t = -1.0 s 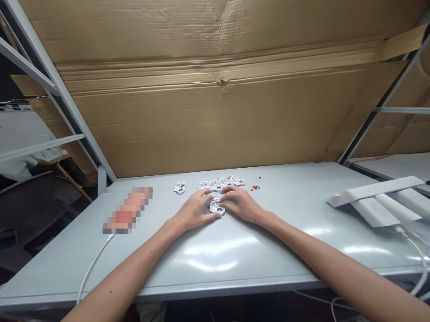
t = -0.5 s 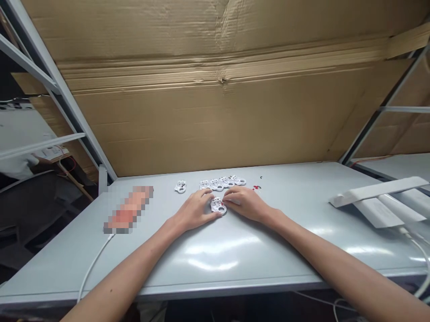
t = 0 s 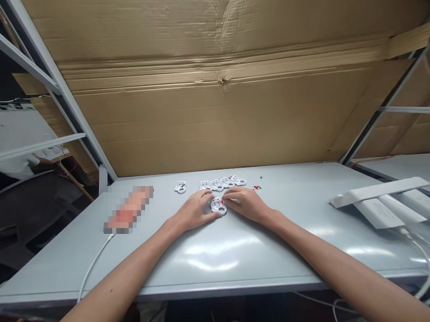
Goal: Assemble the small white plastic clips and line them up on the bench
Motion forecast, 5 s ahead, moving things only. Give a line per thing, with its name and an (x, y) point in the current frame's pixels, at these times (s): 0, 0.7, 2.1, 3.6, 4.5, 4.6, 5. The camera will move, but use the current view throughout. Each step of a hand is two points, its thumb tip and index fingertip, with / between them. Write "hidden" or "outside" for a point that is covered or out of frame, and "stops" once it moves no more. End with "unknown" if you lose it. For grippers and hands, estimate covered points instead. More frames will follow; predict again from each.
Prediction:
white plastic ring clip: (218, 207) (217, 206) (190, 195) (191, 186) stops
white plastic ring clip: (205, 185) (205, 185) (205, 185) (206, 197) (208, 200) (212, 202) (218, 207)
small red plastic insert: hidden hidden hidden (254, 188) (239, 187) (238, 187) (230, 187)
left hand: (221, 214)/(218, 201) (221, 214)/(218, 201) (196, 202)/(192, 191) (200, 192)/(208, 193) (211, 205)/(211, 201) (215, 208)/(215, 203) (220, 215)/(222, 201)
right hand: (225, 200)/(220, 204) (225, 204)/(221, 213) (227, 202)/(222, 202) (255, 190)/(253, 192) (232, 185)/(230, 184) stops

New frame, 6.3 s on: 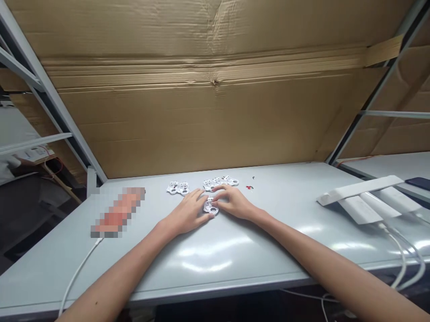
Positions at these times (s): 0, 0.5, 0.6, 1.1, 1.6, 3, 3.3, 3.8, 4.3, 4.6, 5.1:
white plastic ring clip: (211, 207) (211, 206) (211, 206) (204, 204) (196, 195) (194, 186) stops
white plastic ring clip: (209, 184) (209, 184) (209, 184) (209, 184) (209, 184) (211, 188) (207, 202) stops
small red plastic insert: hidden hidden hidden hidden hidden hidden hidden hidden (244, 179) (238, 173) (220, 186)
left hand: (212, 216)/(211, 201) (214, 214)/(212, 203) (212, 213)/(210, 203) (207, 212)/(206, 200) (199, 199)/(200, 189) (200, 203)/(201, 195) (206, 209)/(207, 200) stops
right hand: (213, 204)/(211, 206) (216, 202)/(211, 204) (217, 203)/(212, 205) (214, 208)/(207, 207) (214, 206)/(209, 209) (212, 208)/(208, 203) (215, 209)/(208, 209) (246, 185)/(248, 185) (245, 180)/(245, 183) (235, 173)/(234, 172) (223, 185)/(220, 185)

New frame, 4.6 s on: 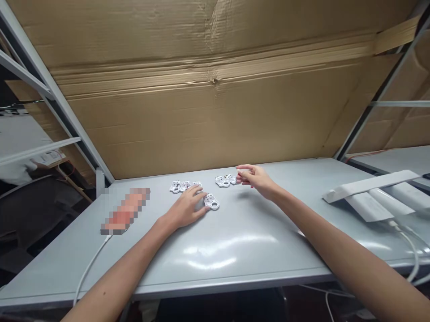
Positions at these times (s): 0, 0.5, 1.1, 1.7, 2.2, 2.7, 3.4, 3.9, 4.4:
white plastic ring clip: (212, 202) (211, 202) (213, 203) (215, 204) (215, 203) (215, 202) (213, 192) (209, 186) (209, 185)
small red plastic insert: (239, 172) (221, 185) (219, 190) (217, 198) hidden hidden hidden hidden hidden
left hand: (208, 208)/(209, 197) (208, 208)/(208, 197) (210, 208)/(211, 196) (211, 211)/(213, 198) (211, 209)/(211, 199) (209, 207)/(210, 200) (215, 213)/(218, 199) (210, 205)/(211, 191) (211, 206)/(214, 192)
right hand: (237, 171)/(235, 170) (224, 184)/(221, 184) (219, 194)/(216, 193) (219, 197)/(217, 200) (220, 203)/(215, 206) (220, 208)/(215, 205) (220, 196)/(215, 195) (223, 198)/(221, 187) (222, 196)/(220, 197)

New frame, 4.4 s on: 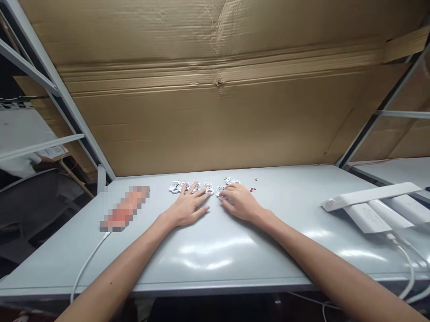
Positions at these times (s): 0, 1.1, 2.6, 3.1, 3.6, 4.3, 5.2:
white plastic ring clip: (221, 191) (221, 199) (220, 199) stops
small red plastic insert: hidden (253, 191) (226, 185) (224, 189) hidden hidden hidden
left hand: (209, 208)/(213, 195) (215, 224)/(220, 203) (211, 222)/(215, 202) (214, 225)/(220, 202) (217, 228)/(221, 205) (215, 225)/(219, 204) (212, 209)/(212, 193)
right hand: (221, 199)/(219, 199) (255, 191)/(252, 192) (230, 185)/(228, 182) (225, 185)/(225, 188) (223, 196)/(221, 199) (223, 195)/(218, 198) (227, 198)/(217, 192)

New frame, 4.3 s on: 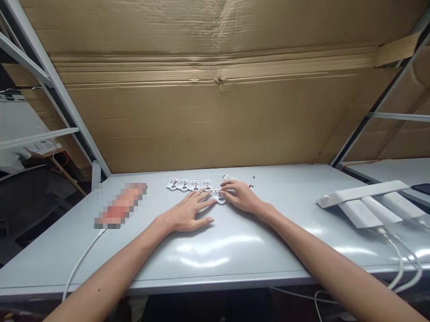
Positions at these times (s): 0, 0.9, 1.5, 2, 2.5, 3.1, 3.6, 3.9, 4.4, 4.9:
white plastic ring clip: (218, 196) (216, 194) (219, 185) (215, 183) stops
white plastic ring clip: (226, 177) (226, 177) (226, 177) (226, 177) (226, 178) (227, 184) (230, 194) (210, 203) (213, 204) (214, 203)
small red plastic insert: (251, 186) (251, 186) (251, 186) (251, 186) (251, 186) (251, 186) (251, 186) (251, 186) (246, 187) (241, 189)
left hand: (213, 222)/(217, 201) (210, 206)/(210, 190) (211, 206)/(210, 190) (211, 205)/(209, 189) (209, 207)/(208, 193) (208, 207)/(208, 195) (209, 210)/(210, 192) (208, 212)/(207, 194) (210, 212)/(215, 200) (209, 216)/(216, 204)
right hand: (222, 192)/(216, 195) (226, 195)/(215, 189) (224, 190)/(217, 189) (212, 199)/(210, 192) (227, 190)/(224, 180) (231, 189)/(222, 182) (229, 201)/(226, 194) (213, 209)/(206, 193) (249, 187)/(249, 192) (243, 189)/(242, 194)

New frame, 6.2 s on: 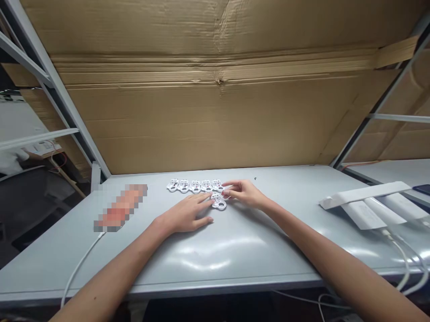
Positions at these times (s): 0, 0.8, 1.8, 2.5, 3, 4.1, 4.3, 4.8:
white plastic ring clip: (218, 201) (218, 201) (219, 201) (219, 200) (231, 199) (227, 185) stops
left hand: (211, 220)/(217, 203) (210, 220)/(215, 204) (211, 220)/(216, 204) (208, 216)/(213, 204) (209, 217)/(212, 206) (189, 192)/(180, 184) (188, 192)/(180, 183) (189, 195)/(184, 183)
right hand: (222, 193)/(219, 189) (221, 200)/(217, 202) (224, 212)/(218, 203) (223, 210)/(219, 206) (232, 207)/(236, 205) (227, 189)/(223, 186) (227, 190)/(223, 185) (225, 194)/(223, 186)

